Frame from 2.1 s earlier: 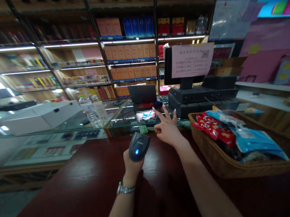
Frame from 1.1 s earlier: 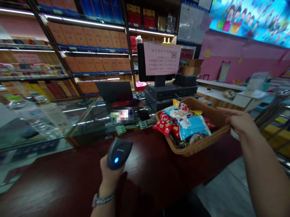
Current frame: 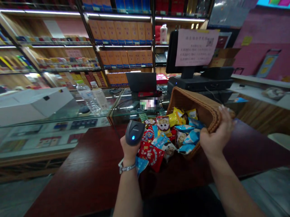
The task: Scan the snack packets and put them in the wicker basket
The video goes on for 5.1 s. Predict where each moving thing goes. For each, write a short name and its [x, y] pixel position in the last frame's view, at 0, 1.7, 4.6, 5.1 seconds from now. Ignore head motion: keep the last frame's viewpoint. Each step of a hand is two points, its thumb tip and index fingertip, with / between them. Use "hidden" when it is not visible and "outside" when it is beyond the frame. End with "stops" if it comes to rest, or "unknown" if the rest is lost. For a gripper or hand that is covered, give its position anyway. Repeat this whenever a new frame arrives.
black barcode scanner: [135, 133] [137, 135] [143, 128] [144, 110]
wicker basket: [196, 121] [170, 83] [237, 121] [237, 121]
blue snack packet: hidden [164, 126] [183, 145] [183, 145]
yellow snack packet: hidden [177, 124] [191, 136] [191, 136]
left hand: [140, 136]/[137, 136] [142, 137]/[139, 134] [147, 133]/[144, 133] [150, 119]/[147, 112]
right hand: [205, 127]/[219, 108] [195, 98]/[202, 90] [249, 116]/[278, 110] [177, 127]/[174, 119]

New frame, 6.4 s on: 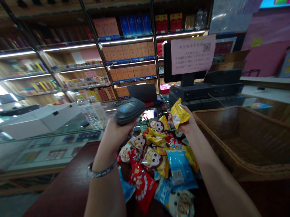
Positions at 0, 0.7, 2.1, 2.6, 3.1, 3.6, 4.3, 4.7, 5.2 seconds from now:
black barcode scanner: [130, 111] [139, 113] [144, 117] stops
yellow snack packet: [179, 113] [176, 109] [178, 108] [208, 104] [216, 118] [232, 146] stops
yellow snack packet: [157, 141] [157, 141] [157, 141] [157, 141] [157, 141] [158, 141] [170, 101] [171, 101] [187, 94]
left hand: [139, 121]/[133, 127] [147, 124]/[144, 126] [150, 129]/[149, 126] [151, 129]/[148, 126] unknown
right hand: [179, 106]/[175, 107] [174, 106]/[173, 105] [172, 110]/[175, 103] [217, 99]/[210, 98] [220, 107]/[205, 104] [160, 147]/[159, 136] [173, 107]/[172, 106] [175, 106]/[173, 104] [190, 101]/[181, 100]

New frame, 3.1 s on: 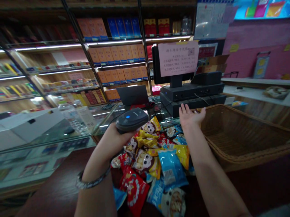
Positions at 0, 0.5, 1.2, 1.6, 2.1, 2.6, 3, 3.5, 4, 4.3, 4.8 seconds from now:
yellow snack packet: [199, 117] [211, 141] [211, 141] [211, 141] [211, 141] [211, 141] [211, 141] [211, 141] [211, 141] [211, 141] hidden
yellow snack packet: [148, 142] [149, 143] [159, 103] [159, 103] [174, 95] [201, 116] [207, 133] [207, 133] [207, 133] [207, 133] hidden
yellow snack packet: [147, 136] [147, 136] [147, 136] [147, 136] [147, 136] [147, 136] [147, 136] [156, 114] [158, 111] [164, 106] [212, 139]
right hand: [204, 107]/[192, 104] [151, 149]/[151, 137] [163, 108]/[162, 107] [164, 107]/[163, 105] [178, 102]/[170, 101] [190, 104]/[178, 101] [147, 144]/[148, 132] [157, 112]/[157, 114] [160, 109]/[159, 109] [169, 103]/[166, 104] [191, 104]/[188, 97]

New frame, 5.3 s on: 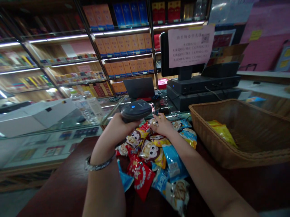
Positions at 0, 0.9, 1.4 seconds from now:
yellow snack packet: [155, 123] [166, 106] [167, 101]
right hand: [150, 124]/[154, 115] [169, 104]/[170, 102] [171, 102]/[172, 96]

